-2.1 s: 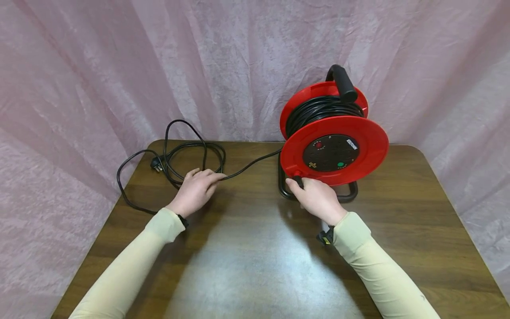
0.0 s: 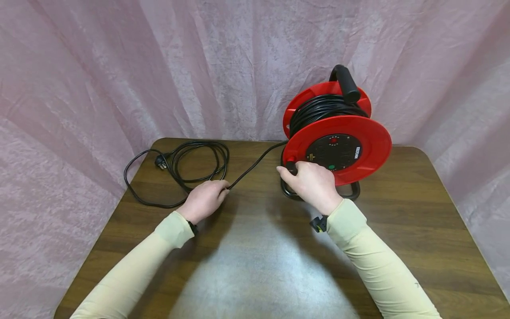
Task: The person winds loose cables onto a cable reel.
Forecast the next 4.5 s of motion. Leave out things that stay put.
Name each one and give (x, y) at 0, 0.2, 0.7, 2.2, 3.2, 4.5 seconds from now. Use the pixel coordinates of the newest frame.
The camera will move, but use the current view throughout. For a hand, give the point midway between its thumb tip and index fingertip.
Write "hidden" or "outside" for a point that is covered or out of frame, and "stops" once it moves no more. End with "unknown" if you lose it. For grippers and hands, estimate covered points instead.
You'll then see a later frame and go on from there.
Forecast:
left hand: (228, 189) (231, 187) (234, 180) (244, 179) (239, 175) (244, 173)
right hand: (287, 174) (287, 172) (288, 166) (300, 150) (323, 139) (349, 138)

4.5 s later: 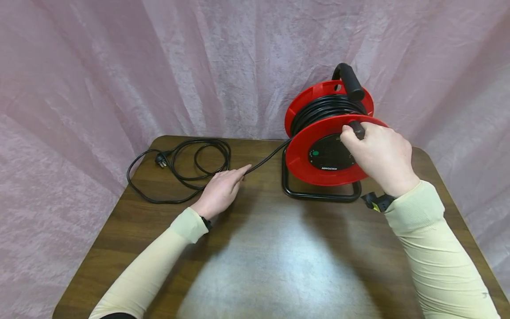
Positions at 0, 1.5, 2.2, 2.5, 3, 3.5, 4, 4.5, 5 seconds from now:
black power cable with plug: (194, 172) (195, 170) (195, 170) (195, 171) (198, 175) (198, 176) (210, 176) stops
left hand: (245, 172) (250, 160) (251, 162) (251, 162) (251, 161) (242, 157) (208, 154) (202, 139) (205, 135)
right hand: (353, 138) (376, 145) (385, 155) (385, 159) (385, 161) (385, 161) (385, 162) (386, 165) (382, 172)

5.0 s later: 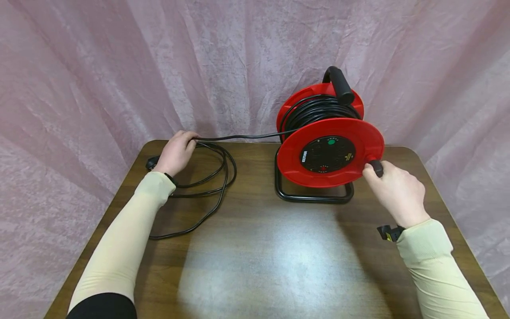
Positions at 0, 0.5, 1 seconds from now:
right hand: (372, 173) (367, 178) (362, 182)

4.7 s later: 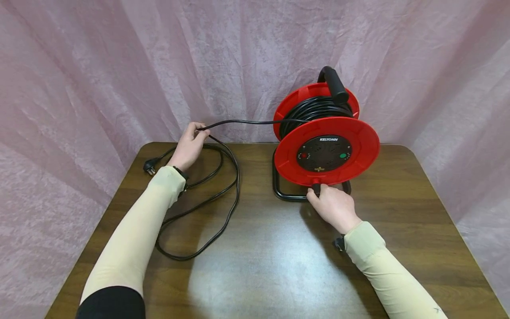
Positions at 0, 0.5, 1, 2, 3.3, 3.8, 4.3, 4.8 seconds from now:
black power cable with plug: (207, 178) (209, 174) (220, 172) stops
left hand: (206, 129) (205, 131) (213, 147) (216, 165) (231, 171) (240, 168) (236, 170) (230, 172)
right hand: (314, 194) (308, 194) (303, 194) (296, 193) (287, 188) (282, 183) (281, 179) (279, 171)

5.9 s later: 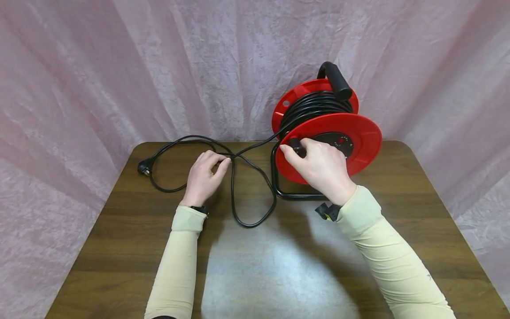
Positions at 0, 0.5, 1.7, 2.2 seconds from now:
right hand: (291, 154) (299, 148) (328, 137) (339, 136)

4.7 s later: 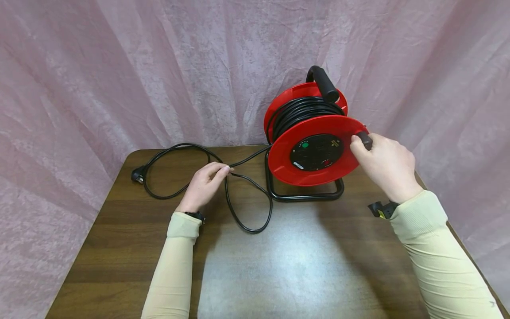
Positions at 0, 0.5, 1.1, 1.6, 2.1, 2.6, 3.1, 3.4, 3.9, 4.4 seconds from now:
left hand: (229, 170) (229, 169) (229, 169) (229, 168) (232, 168) (234, 167) (237, 168) (238, 170) stops
right hand: (360, 147) (364, 153) (364, 160) (362, 164) (358, 171) (352, 176) (345, 181) (341, 183) (335, 185) (330, 188)

